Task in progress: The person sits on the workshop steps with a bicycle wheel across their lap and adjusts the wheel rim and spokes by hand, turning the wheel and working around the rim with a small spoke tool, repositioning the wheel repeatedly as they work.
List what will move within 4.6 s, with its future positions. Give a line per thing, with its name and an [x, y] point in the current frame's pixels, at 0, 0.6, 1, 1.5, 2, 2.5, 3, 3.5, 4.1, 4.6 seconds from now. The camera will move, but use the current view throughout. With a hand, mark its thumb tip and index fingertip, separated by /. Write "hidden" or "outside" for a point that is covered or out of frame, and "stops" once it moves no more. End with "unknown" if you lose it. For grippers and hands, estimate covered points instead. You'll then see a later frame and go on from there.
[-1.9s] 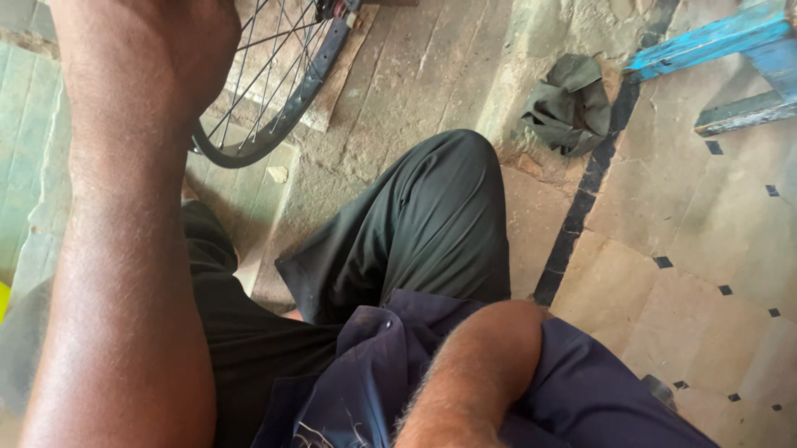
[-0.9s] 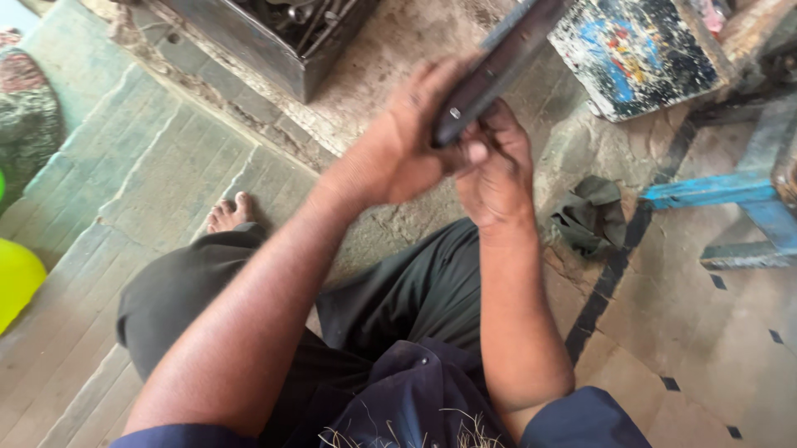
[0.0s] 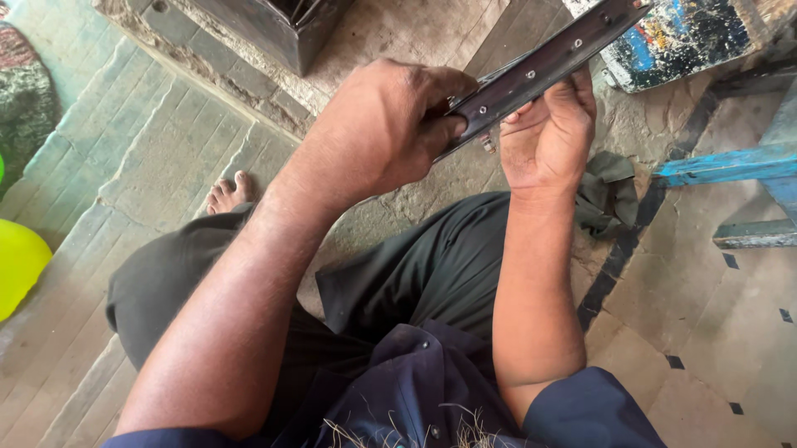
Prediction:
black spoked bicycle wheel: [511, 100] [479, 84] [472, 79] [468, 78] [487, 97] [478, 94] stops
left hand: [458, 131]/[476, 86] [474, 90]/[489, 37] [447, 67]/outside [458, 59]/outside [506, 99]/[494, 72] [497, 83]/[486, 41] [496, 83]/[483, 47] [489, 83]/[484, 44] [489, 79]/[483, 39] [466, 81]/[481, 48]
right hand: [559, 67]/[560, 56] [586, 69]/[576, 81] [567, 68]/[562, 88] [566, 71]/[563, 91] [594, 81]/[581, 96] [592, 85]/[577, 98] [587, 82]/[576, 93] [578, 79]/[575, 91] [575, 86]/[570, 100] [573, 89]/[567, 103]

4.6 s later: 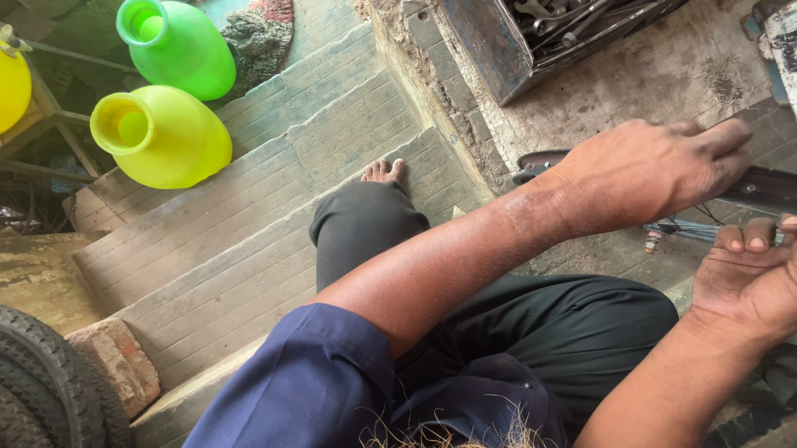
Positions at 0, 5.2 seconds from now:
black spoked bicycle wheel: [685, 193] [702, 230]
right hand: outside/[784, 246] [755, 239]/[736, 244]

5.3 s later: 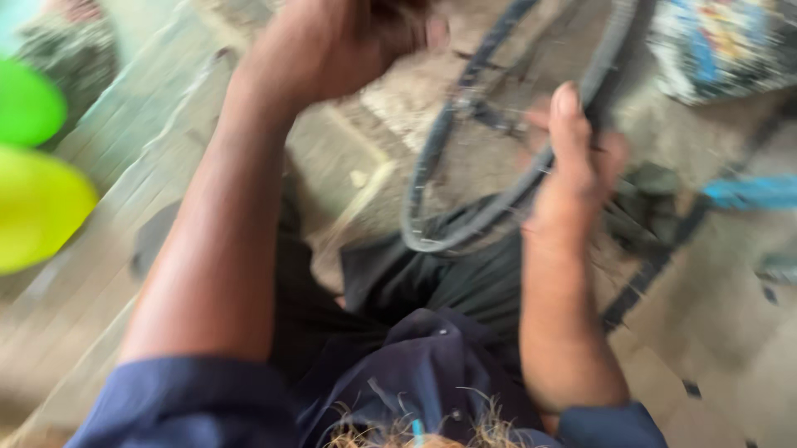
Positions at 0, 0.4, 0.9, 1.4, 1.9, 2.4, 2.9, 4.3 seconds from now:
black spoked bicycle wheel: [517, 112] [505, 94] [483, 76] [465, 93] [493, 106] [489, 112] [496, 98] [517, 82]
left hand: [454, 61]/[446, 27] [487, 126]/[535, 22] [485, 58]/[486, 39] [466, 58]/[473, 40] [469, 88]/[494, 69] [472, 91]/[498, 72] [486, 89]/[507, 67] [490, 96]/[510, 70]
right hand: [587, 96]/[556, 107] [527, 94]/[516, 52] [545, 87]/[530, 82] [489, 156]/[485, 153] [461, 152]/[465, 163] [460, 150]/[465, 163] [468, 152]/[470, 157] [622, 134]/[545, 104]

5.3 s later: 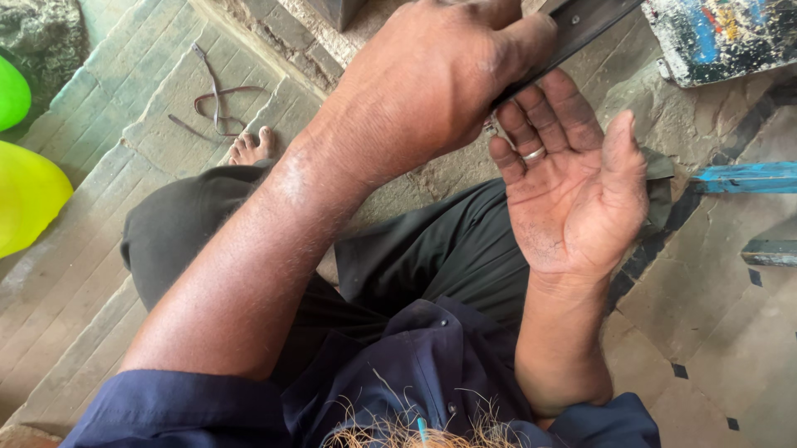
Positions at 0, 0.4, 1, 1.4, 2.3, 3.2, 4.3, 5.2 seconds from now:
black spoked bicycle wheel: [529, 62] [527, 52] [522, 92] [506, 68] [540, 74] [545, 45] [539, 64] [538, 43]
left hand: [501, 77]/[523, 52] [489, 57]/[501, 35] [508, 97]/[576, 19] [500, 64]/[535, 10] [561, 40]/[557, 25] [540, 63]/[581, 8] [509, 67]/[561, 35] [510, 56]/[535, 28]
right hand: [637, 118]/[555, 87] [630, 118]/[549, 88] [664, 109]/[616, 95] [505, 128]/[502, 125] [532, 91]/[521, 60] [540, 52]/[528, 45] unknown

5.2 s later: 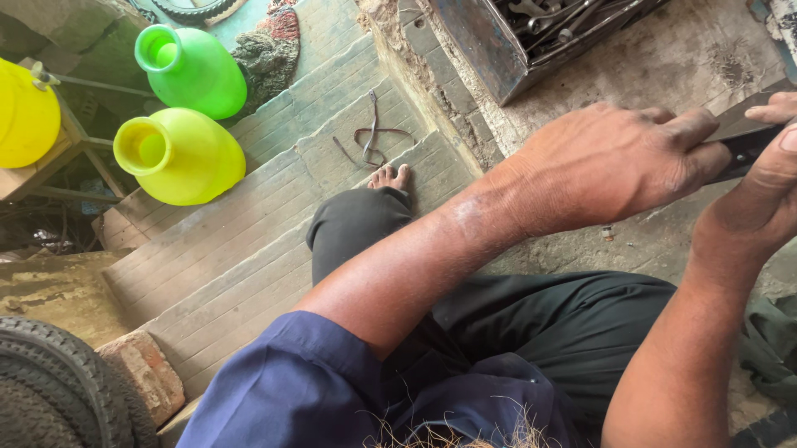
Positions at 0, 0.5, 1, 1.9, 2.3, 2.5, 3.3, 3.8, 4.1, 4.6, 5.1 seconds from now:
black spoked bicycle wheel: [710, 168] [715, 158] [718, 160] [719, 170] [721, 168] [719, 170] [721, 166] [728, 172] [702, 195] [691, 179] [600, 191]
left hand: [682, 174]/[715, 157] [684, 171]/[721, 150] [685, 170]/[727, 151] [684, 179]/[725, 163] [685, 183]/[735, 162] [686, 186]/[727, 168] [690, 185]/[739, 167] [699, 186]/[746, 160] [767, 162]/[742, 133] [730, 183]/[767, 136] [652, 147]/[656, 137]
right hand: [796, 156]/[747, 138] outside/[750, 134] outside/[756, 134] outside/[758, 142] outside/[757, 142] outside/[760, 143] outside/[761, 147] outside/[765, 148] [742, 201]/[760, 163] outside [641, 231]/[642, 235]

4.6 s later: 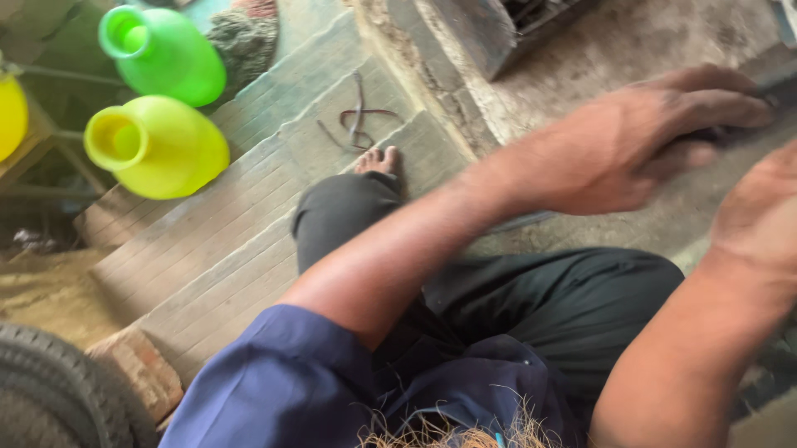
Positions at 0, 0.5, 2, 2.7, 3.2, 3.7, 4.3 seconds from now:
black spoked bicycle wheel: [685, 149] [591, 166] [705, 120] [697, 113] [710, 108] [707, 112] [703, 116]
left hand: [725, 151]/[766, 100] [645, 117]/[649, 105] [691, 175]/[737, 133] [685, 142]/[722, 113] [680, 137]/[714, 104] [678, 141]/[710, 113] [680, 144]/[713, 118]
right hand: outside/[794, 110] [632, 204]/[633, 208] [678, 153]/[684, 131] [765, 147]/[714, 121] [778, 133]/[762, 68] [774, 139]/[709, 117] [768, 155]/[715, 102]

